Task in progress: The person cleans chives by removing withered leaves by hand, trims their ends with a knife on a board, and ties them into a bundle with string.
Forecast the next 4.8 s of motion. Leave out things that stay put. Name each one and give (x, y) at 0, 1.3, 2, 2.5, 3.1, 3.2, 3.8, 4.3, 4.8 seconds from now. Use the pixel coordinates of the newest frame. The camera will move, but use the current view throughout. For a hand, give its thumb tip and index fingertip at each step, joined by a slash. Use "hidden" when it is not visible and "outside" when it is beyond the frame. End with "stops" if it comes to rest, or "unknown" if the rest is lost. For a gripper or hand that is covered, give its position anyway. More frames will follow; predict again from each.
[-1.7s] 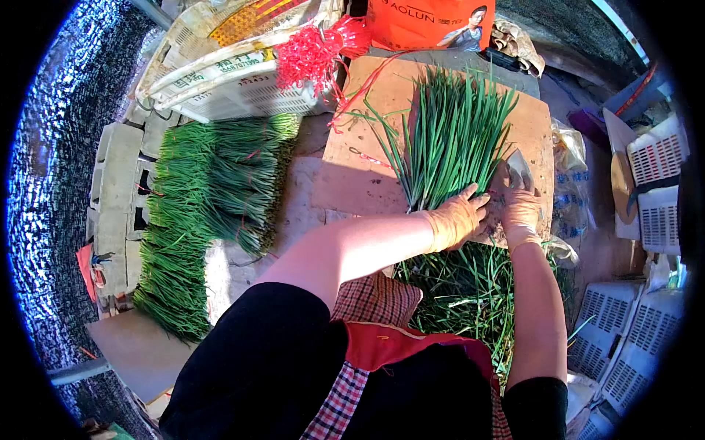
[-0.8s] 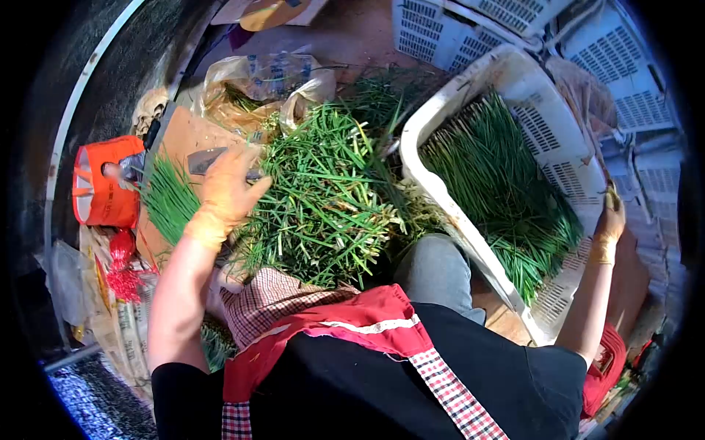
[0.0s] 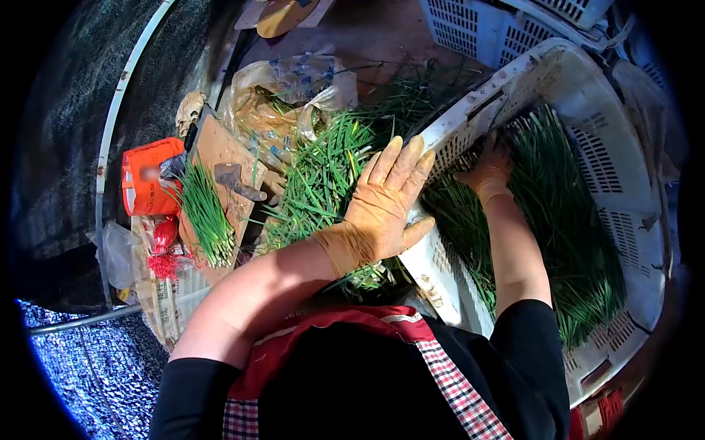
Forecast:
white plastic basket: (534, 220) (377, 420) stops
bunch of long green chives: hidden (543, 236) (469, 321) (138, 376) (208, 315) (206, 322) (189, 302) (209, 290) (156, 283)
left hand: (426, 221)/(431, 151) (529, 186)/(549, 202) (480, 320)/(505, 269) (121, 404)/(46, 314) (193, 322)/(207, 300) (197, 318)/(208, 301) (207, 344)/(194, 294) (250, 346)/(247, 317) (129, 283)/(124, 262)
right hand: (461, 173)/(496, 129) (523, 234)/(549, 185) (475, 288)/(473, 238) (58, 325)/(27, 274) (179, 304)/(190, 257) (197, 351)/(214, 290) (186, 313)/(185, 293) (200, 305)/(204, 279) (328, 254)/(337, 226)

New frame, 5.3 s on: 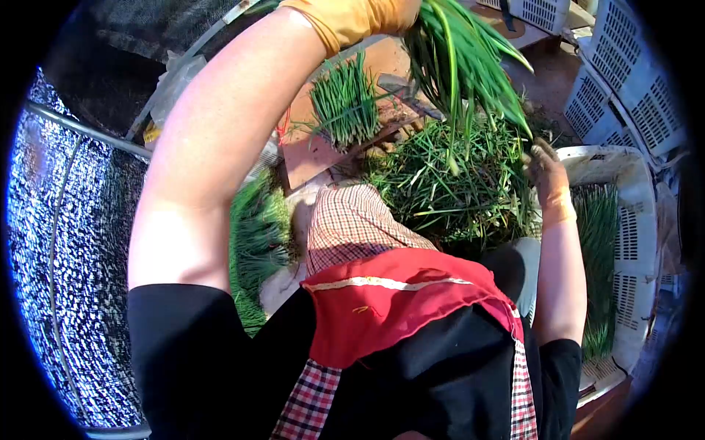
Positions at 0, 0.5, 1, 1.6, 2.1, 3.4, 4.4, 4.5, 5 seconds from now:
bunch of long green chives: (457, 55) (413, 116) (372, 218) (361, 220) (364, 218) (365, 219) (355, 219) (352, 219) (363, 218)
left hand: (412, 8)/(401, 10) (336, 157)/(349, 145) (327, 269)/(333, 259) (325, 269)/(334, 256) (326, 271)/(333, 260) (328, 265)/(339, 251) (324, 266)/(340, 249) (321, 269)/(338, 252) (328, 265)/(339, 253)
right hand: (537, 145)/(535, 138) (463, 170)/(429, 169) (505, 151)/(500, 146) (431, 210)/(427, 198) (468, 185)/(478, 166) (534, 129)/(522, 122) (407, 213)/(402, 194) (400, 215)/(398, 196) (374, 212)/(375, 215)

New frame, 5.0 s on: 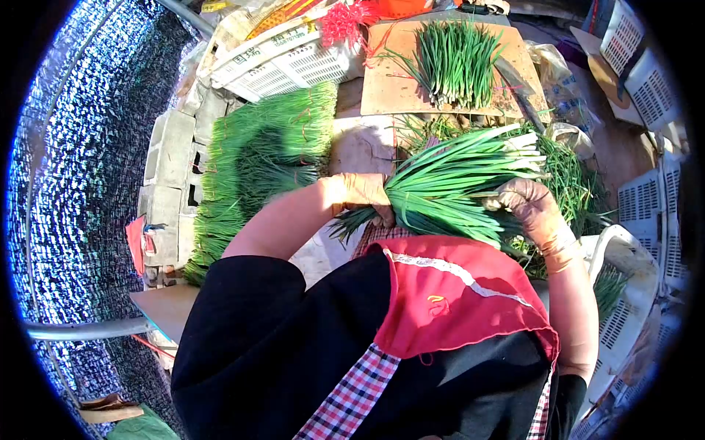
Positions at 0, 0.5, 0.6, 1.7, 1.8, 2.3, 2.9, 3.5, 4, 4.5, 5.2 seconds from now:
bunch of long green chives: (452, 187) (453, 184) (454, 185) (462, 195) (462, 195) (455, 197) (454, 203) (459, 205) (458, 195) (453, 196) (458, 192)
left hand: (392, 218)/(408, 210) (397, 216)/(414, 203) (400, 219)/(417, 202) (401, 221)/(412, 207) (398, 221)/(411, 210) (408, 217)/(415, 208) (410, 224)/(422, 206) (414, 220)/(424, 205) (413, 207)/(417, 204) (413, 210)/(422, 203) (409, 203)/(409, 200)
right hand: (500, 198)/(495, 201) (562, 230)/(580, 207) (535, 226)/(546, 206) (591, 183)/(588, 177) (625, 206)/(621, 201) (508, 181)/(506, 165) (518, 191)/(516, 185) (528, 208)/(524, 182) (581, 164)/(578, 169) (520, 182)/(508, 148) (521, 172)/(499, 149)

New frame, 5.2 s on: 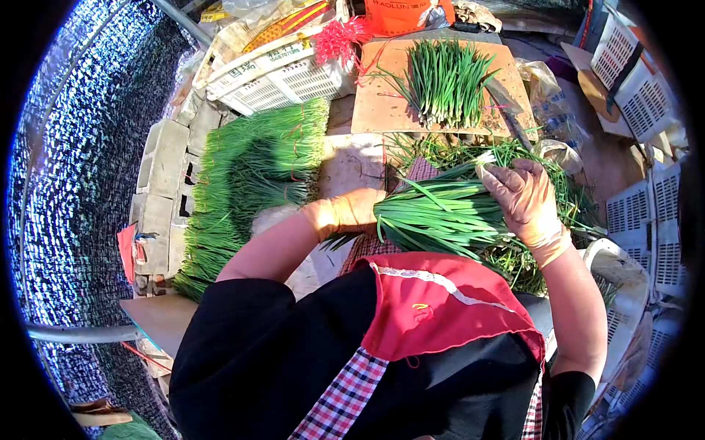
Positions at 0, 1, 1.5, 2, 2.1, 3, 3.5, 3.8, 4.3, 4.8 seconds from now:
left hand: (394, 223)/(395, 219) (396, 226)/(405, 216) (392, 228)/(387, 219) (390, 229)/(382, 211) (387, 234)/(385, 214) (390, 232)/(387, 207) (392, 232)/(394, 216) (389, 231)/(398, 222) (392, 223)/(401, 212) (392, 229)/(401, 217)
right hand: (504, 193)/(482, 171) (515, 197)/(514, 174) (514, 217)/(505, 195) (590, 205)/(592, 182) (556, 201)/(555, 181) (502, 208)/(498, 204) (562, 214)/(568, 192) (541, 226)/(545, 206) (514, 240)/(513, 232) (554, 240)/(574, 211)

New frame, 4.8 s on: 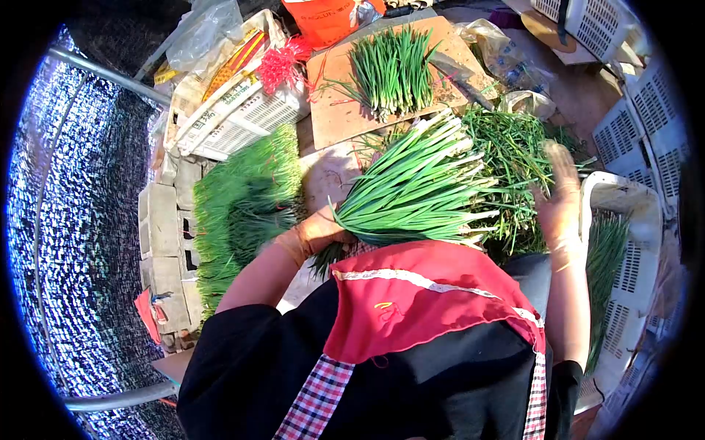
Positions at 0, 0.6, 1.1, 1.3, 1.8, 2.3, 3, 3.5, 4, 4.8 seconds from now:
bunch of long green chives: (408, 187) (406, 190) (402, 189) (405, 188) (396, 189) (393, 188) (392, 185) (398, 184) (405, 179) (469, 139)
left hand: (364, 230)/(371, 216) (359, 231)/(367, 218) (360, 226)/(371, 212) (355, 225)/(366, 214) (354, 229)/(363, 221) (340, 242)/(358, 227) (341, 238)/(356, 230) (345, 239)/(356, 229) (342, 152)/(371, 132) (393, 54)/(432, 46)
right hand: (536, 191)/(545, 154) (538, 178)/(538, 171) (458, 138)/(455, 133) (527, 132)/(524, 125) (479, 243)/(477, 216) (587, 200)/(586, 192) (457, 215)/(455, 200) (483, 236)/(476, 224) (573, 215)/(586, 189) (557, 186)/(545, 167)

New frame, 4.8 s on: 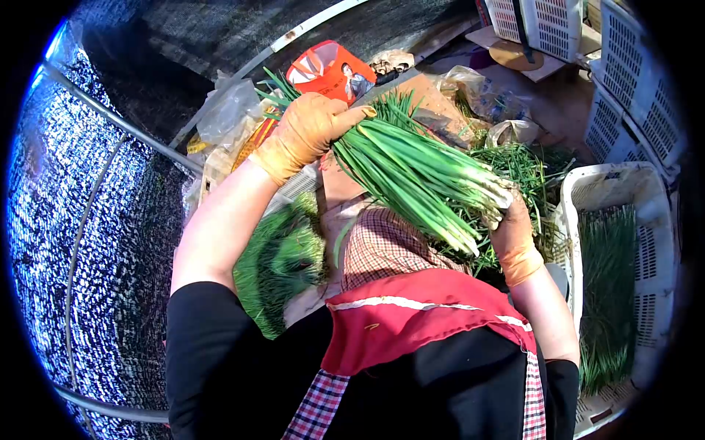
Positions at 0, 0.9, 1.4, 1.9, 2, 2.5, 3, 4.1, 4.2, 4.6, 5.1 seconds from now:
bunch of long green chives: (408, 170) (411, 151) (401, 157) (387, 124) (379, 118) (363, 121) (371, 142) (397, 160) (387, 192) (380, 238) (379, 235)
left hand: (341, 124)/(364, 112) (357, 106)/(391, 78) (394, 114)/(437, 94) (323, 93)/(339, 80) (314, 88)/(329, 74) (305, 89)/(308, 71) (320, 103)/(338, 88) (338, 141)/(346, 118) (329, 191)/(334, 170) (333, 259)/(335, 240) (334, 257)/(333, 236)
right hand: (500, 187)/(488, 175) (511, 169)/(504, 155) (423, 140)/(428, 125) (587, 184)/(579, 177) (586, 190)/(580, 184) (466, 153)/(461, 147) (477, 131)/(474, 134) (463, 177)/(455, 164) (455, 192)/(452, 179) (442, 225)/(437, 221) (441, 226)/(432, 218)

